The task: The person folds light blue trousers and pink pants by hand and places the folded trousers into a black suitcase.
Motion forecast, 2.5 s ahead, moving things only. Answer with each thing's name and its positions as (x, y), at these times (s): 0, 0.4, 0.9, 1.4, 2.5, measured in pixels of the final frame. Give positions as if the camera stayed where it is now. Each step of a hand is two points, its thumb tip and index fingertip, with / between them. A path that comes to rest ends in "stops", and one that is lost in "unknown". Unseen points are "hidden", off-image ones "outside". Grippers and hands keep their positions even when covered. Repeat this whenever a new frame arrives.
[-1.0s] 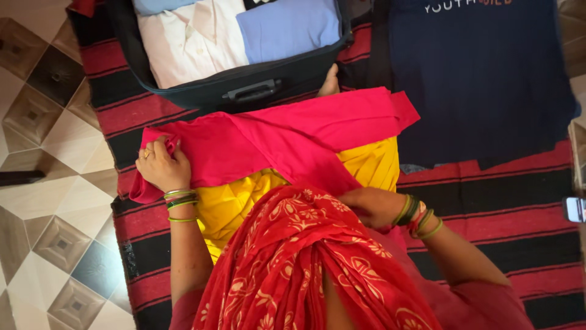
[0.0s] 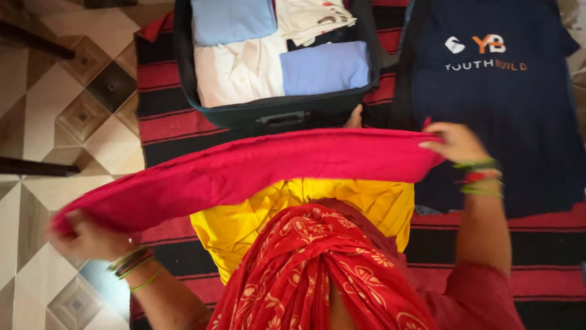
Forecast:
pink pants: (252, 163) (264, 180) (290, 176) (308, 176) (286, 173)
left hand: (70, 212)/(50, 216) (26, 222)/(19, 226) (152, 155)/(143, 159) (298, 186)/(299, 158) (317, 165)/(324, 161)
right hand: (424, 145)/(425, 137) (494, 157)/(498, 151) (423, 148)/(432, 145) (445, 157)/(450, 154) (365, 167)/(372, 139)

